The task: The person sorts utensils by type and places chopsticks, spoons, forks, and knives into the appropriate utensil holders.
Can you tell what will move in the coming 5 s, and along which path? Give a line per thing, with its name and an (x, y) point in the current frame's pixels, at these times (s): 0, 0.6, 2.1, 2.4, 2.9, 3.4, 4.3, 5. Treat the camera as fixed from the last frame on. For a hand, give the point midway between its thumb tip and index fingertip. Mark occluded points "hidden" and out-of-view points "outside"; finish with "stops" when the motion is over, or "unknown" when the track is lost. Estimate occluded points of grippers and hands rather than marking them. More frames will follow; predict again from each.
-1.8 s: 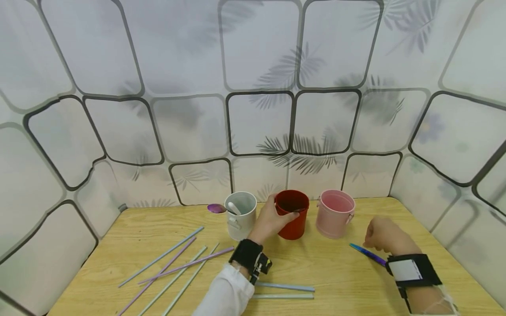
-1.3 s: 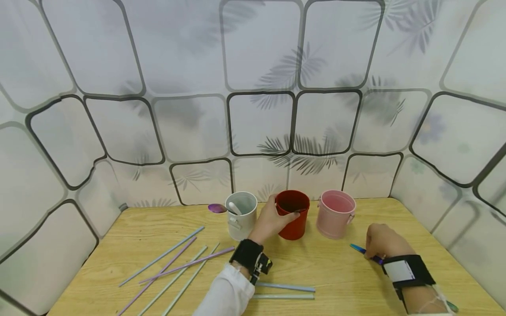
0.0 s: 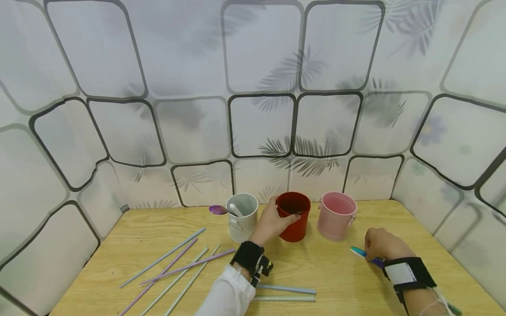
iridescent metal knife: (377, 262) (380, 255) (375, 203) (361, 202) (326, 185) (320, 184) (305, 201) (296, 209)
right hand: (367, 255) (370, 242) (380, 188) (368, 187) (335, 177) (328, 172) (306, 200) (299, 212)

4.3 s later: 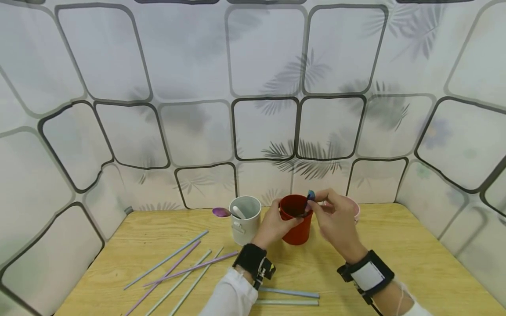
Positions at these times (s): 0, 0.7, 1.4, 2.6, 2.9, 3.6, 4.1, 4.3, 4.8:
iridescent metal knife: (308, 204) (300, 212) (284, 212) (279, 207) (280, 208) stops
right hand: (309, 202) (302, 215) (286, 215) (279, 211) (280, 212) (305, 200) (350, 188) (349, 194) (342, 204)

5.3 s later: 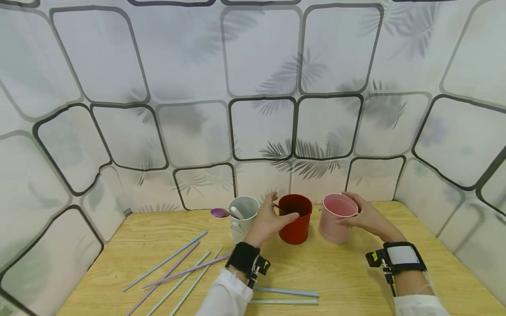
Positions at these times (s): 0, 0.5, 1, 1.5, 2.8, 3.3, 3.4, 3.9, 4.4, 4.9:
light blue chopstick: (274, 291) (274, 291) (274, 291) (274, 291) (274, 291) (299, 293) (299, 293) (299, 293) (299, 288) (302, 275)
left hand: (286, 201) (275, 186) (264, 193) (286, 237) (292, 290) (292, 292) (292, 292) (292, 292) (292, 288) (294, 275)

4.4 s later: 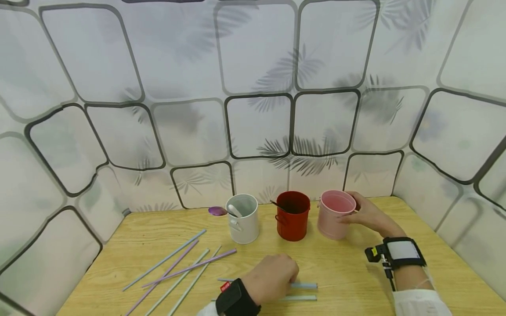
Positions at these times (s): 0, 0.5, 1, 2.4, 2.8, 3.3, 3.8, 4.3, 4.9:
light blue chopstick: (297, 285) (299, 272) (321, 236) (346, 193) (351, 204) (348, 208) stops
left hand: (290, 285) (292, 272) (317, 240) (346, 194) (353, 204) (352, 208) (352, 210) (348, 219) (324, 240)
right hand: (339, 205) (339, 212) stops

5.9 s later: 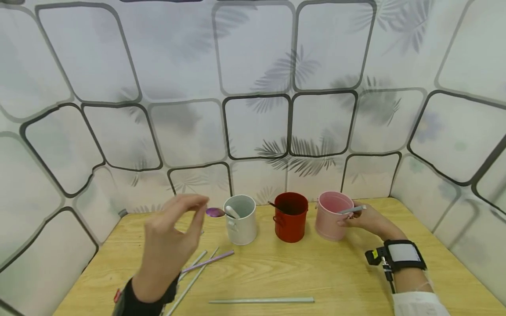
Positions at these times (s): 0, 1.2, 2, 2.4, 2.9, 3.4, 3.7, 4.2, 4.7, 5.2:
light blue chopstick: (164, 260) (164, 260) (164, 260) (164, 260) (171, 253) (175, 252) (176, 250) (188, 234) (182, 206) (178, 189)
left hand: (208, 205) (152, 192) (185, 231) (185, 240) (187, 242) (187, 243) (186, 242) (182, 237) (179, 214) (175, 196)

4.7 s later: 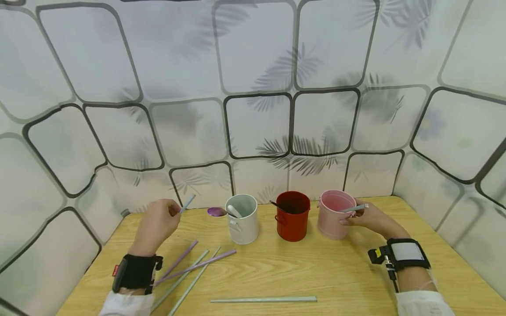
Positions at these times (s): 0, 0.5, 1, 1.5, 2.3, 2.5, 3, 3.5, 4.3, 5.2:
light blue chopstick: (183, 207) (178, 189) (212, 191) (286, 195) (333, 188) (340, 197) (346, 203) (350, 210) stops
left hand: (181, 214) (177, 197) (209, 196) (282, 198) (333, 189) (338, 196) (348, 205) (349, 209) (348, 212) (343, 217)

